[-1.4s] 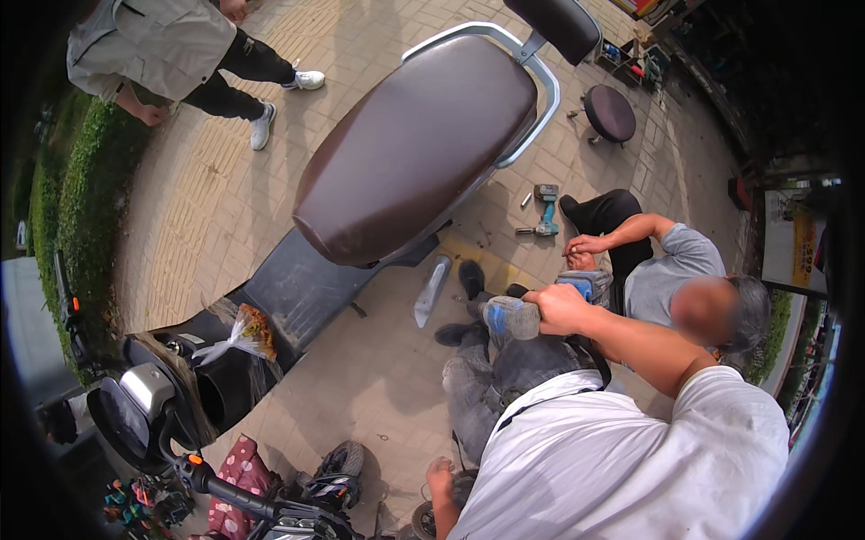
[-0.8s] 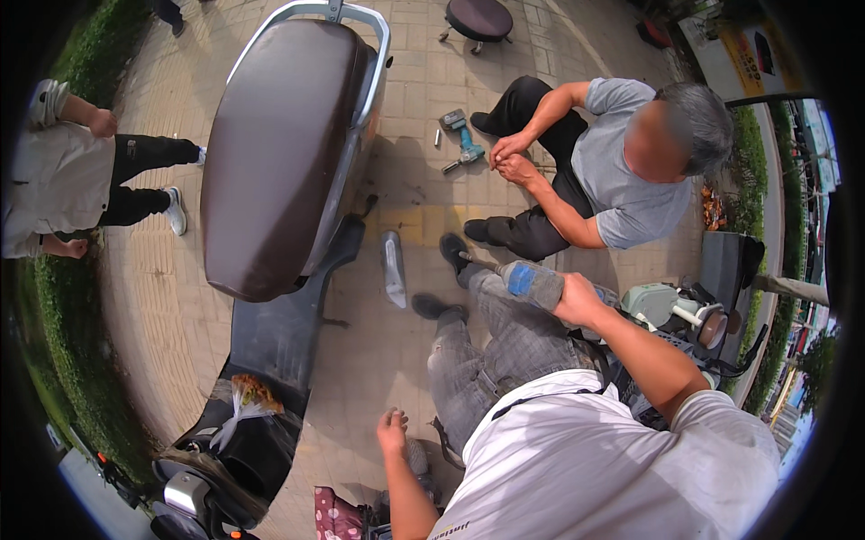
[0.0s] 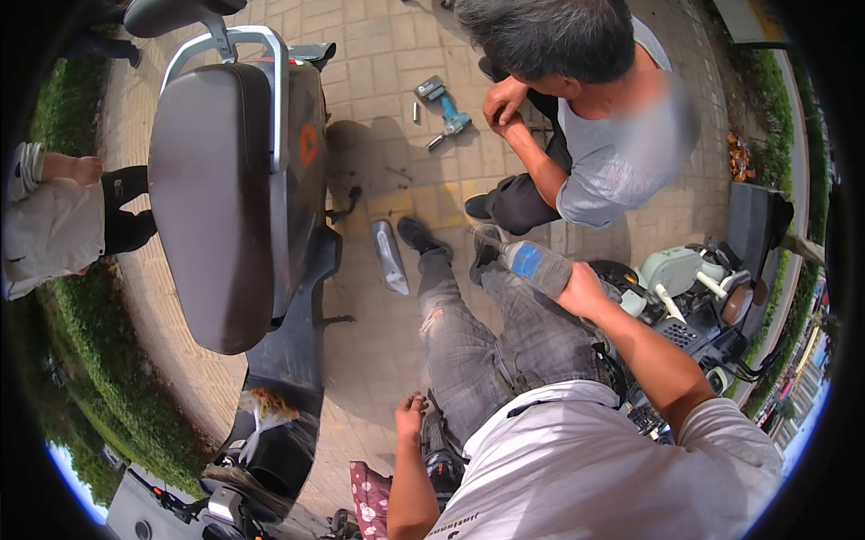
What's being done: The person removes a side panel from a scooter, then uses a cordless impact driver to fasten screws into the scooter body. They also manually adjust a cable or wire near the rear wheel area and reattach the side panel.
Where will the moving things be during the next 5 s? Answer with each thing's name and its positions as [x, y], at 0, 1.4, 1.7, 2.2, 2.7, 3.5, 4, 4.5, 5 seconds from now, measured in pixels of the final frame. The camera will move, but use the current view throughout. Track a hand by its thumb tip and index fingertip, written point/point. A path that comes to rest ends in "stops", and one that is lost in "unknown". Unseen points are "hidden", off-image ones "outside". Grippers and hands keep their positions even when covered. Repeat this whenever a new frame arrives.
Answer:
blue cordless impact driver: [538, 267] [514, 85] [480, 56] [472, 82] stops
silver plastic cover panel: [389, 256] [389, 256] [389, 256] [386, 251] [384, 234] [402, 256] [411, 279] stops
left hand: [419, 397]/[419, 393] [416, 333]/[414, 332] [397, 274]/[369, 275] [400, 250]/[373, 248] [397, 228]/[366, 223] [411, 245]/[383, 244] [326, 214]/[321, 211] [309, 200]/[299, 199] [311, 189]/[307, 188]
right hand: [542, 283]/[548, 269] [504, 94]/[507, 87] [484, 65]/[478, 53] [445, 95]/[437, 84] [424, 166]/[414, 157] [413, 145]/[412, 140] [410, 156]/[409, 152] [424, 145]/[422, 142] [436, 136]/[432, 133]

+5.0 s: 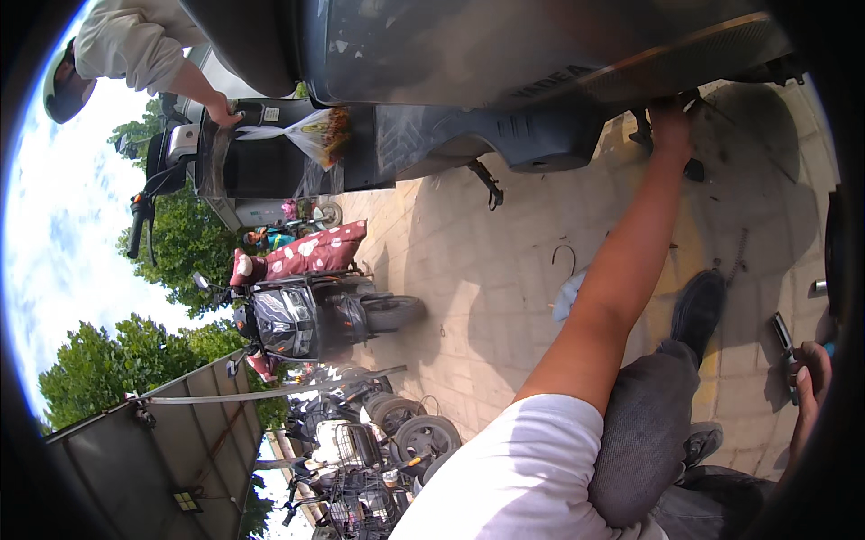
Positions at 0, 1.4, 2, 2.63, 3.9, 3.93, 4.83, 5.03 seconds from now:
thin coil spring: [739, 252] [739, 252] [739, 252] [739, 252] hidden hidden [785, 95] [772, 94]
left hand: [678, 85]/[676, 78] [702, 62]/[705, 59] [719, 65]/[714, 60] [730, 211]/[720, 187] [725, 191]/[724, 189] [724, 191]/[722, 190] [714, 200]/[714, 202] [712, 205]/[713, 205]
right hand: [803, 376]/[808, 355] [801, 372]/[805, 357] [786, 364]/[789, 348] [790, 366]/[801, 354] unknown

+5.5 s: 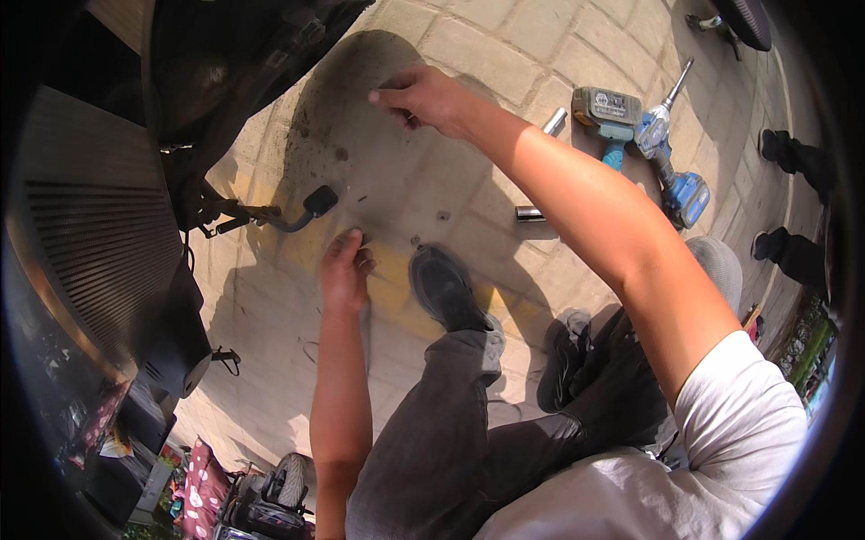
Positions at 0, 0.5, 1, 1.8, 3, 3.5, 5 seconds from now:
small metal barrel pin: [442, 215] [442, 209] [382, 11] hidden hidden hidden hidden
left hand: [354, 232]/[357, 230] [382, 242]/[382, 239] [383, 238]/[383, 238] [373, 246]/[373, 245] [371, 244]/[371, 243] [374, 240]/[372, 245] [333, 28]/[349, 24]
right hand: [372, 99]/[384, 108] [444, 218]/[448, 204] [385, 23]/[394, 13] [364, 9]/outside [361, 17]/[368, 10] [360, 11]/[369, 12] [371, 14]/[364, 10]

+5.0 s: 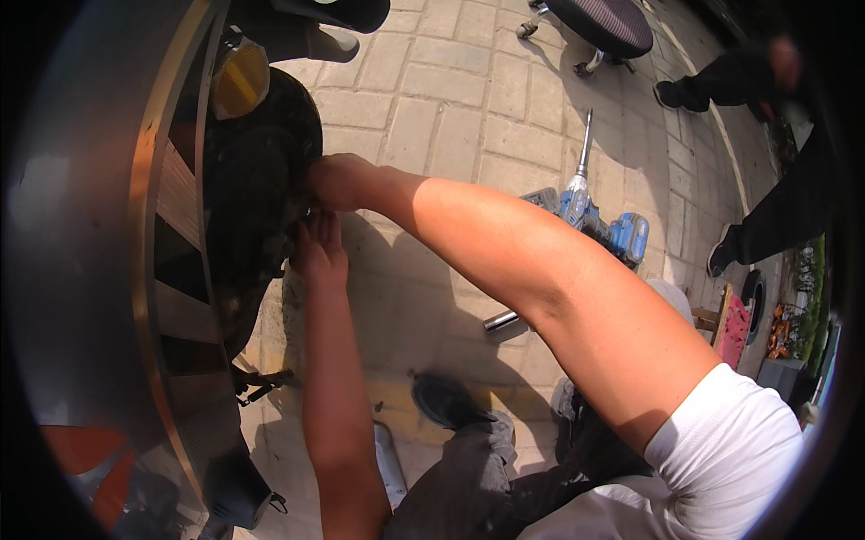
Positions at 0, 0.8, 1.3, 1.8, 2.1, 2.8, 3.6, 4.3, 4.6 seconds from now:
left hand: [293, 218]/[303, 207] [284, 228]/[290, 210] [286, 225]/[290, 208] [284, 286]/[291, 267] [316, 382]/[319, 369] [371, 375]/[373, 367] [404, 242]/[411, 239] [290, 222]/[295, 208] [291, 221]/[301, 205]
right hand: [318, 199]/[311, 195] [311, 204]/[306, 195] [313, 204]/[305, 198] [361, 245]/[353, 233] [413, 370]/[413, 366] [428, 330]/[421, 322] [512, 252]/[507, 240] [323, 193]/[322, 189] [325, 192]/[320, 184]

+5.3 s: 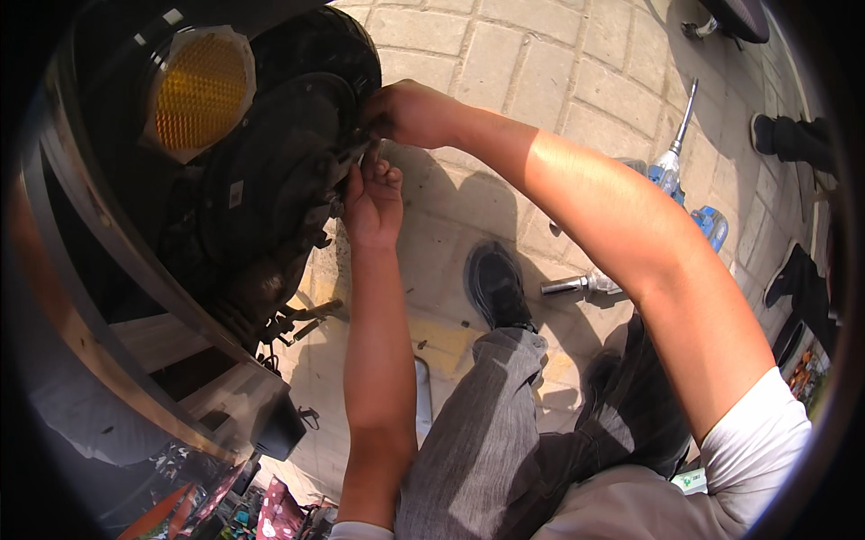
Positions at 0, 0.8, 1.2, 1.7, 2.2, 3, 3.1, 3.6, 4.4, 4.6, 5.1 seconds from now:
small dark nut: [465, 324] [465, 324] [463, 323] [415, 231] [381, 115] [368, 134] [369, 131] [371, 127] [374, 125] [372, 130] [366, 112]
left hand: [348, 164]/[358, 137] [440, 322]/[430, 316] [469, 325]/[460, 317] [399, 236]/[412, 222] [386, 245]/[398, 235] [390, 255]/[399, 247] [392, 255]/[401, 247] [395, 256]/[405, 247] [397, 252]/[407, 244] [395, 255]/[406, 247] [351, 185]/[360, 169]
right hand: [375, 134]/[363, 125] [350, 123]/[365, 128] [384, 116]/[396, 125] [414, 242]/[410, 222] [365, 124]/[362, 125] [355, 132]/[353, 133] [354, 130]/[357, 141] [361, 124]/[365, 143] [363, 121]/[362, 136] [366, 129]/[363, 134] [362, 110]/[371, 126]

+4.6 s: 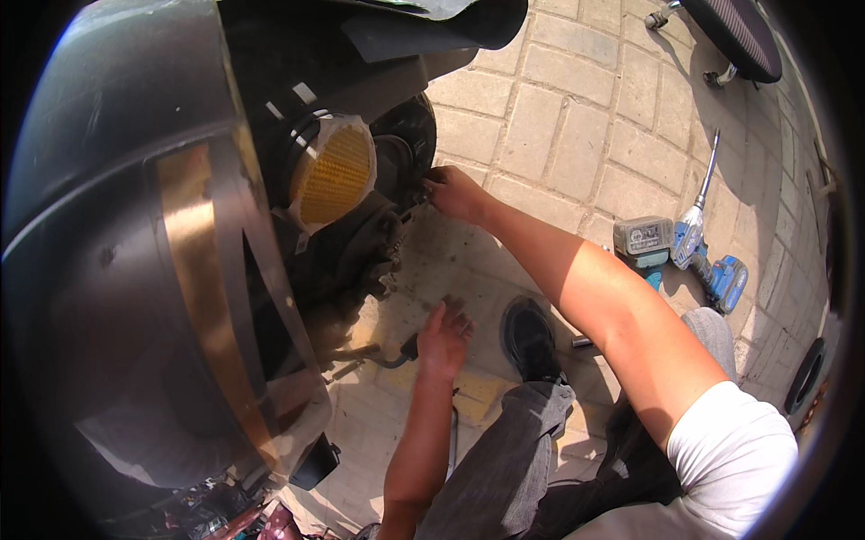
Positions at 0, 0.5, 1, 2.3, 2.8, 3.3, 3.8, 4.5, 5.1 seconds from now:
chrome deep socket: [598, 263] [598, 263] [598, 263] [598, 263] [590, 258] [536, 217] [438, 170] stops
left hand: [439, 305]/[448, 298] [404, 237]/[412, 223] [406, 217]/[409, 205] [410, 213]/[419, 205] [591, 266]/[579, 246] [535, 223]/[528, 208] [400, 226]/[400, 212] [435, 180]/[439, 172] [430, 176]/[439, 175]
right hand: [418, 183]/[415, 188] [418, 167]/[424, 182] [426, 187]/[430, 189] [581, 163]/[597, 173] [620, 283]/[624, 264] [549, 219]/[539, 216] [445, 161]/[430, 148] [428, 159]/[439, 165] [431, 154]/[432, 158]

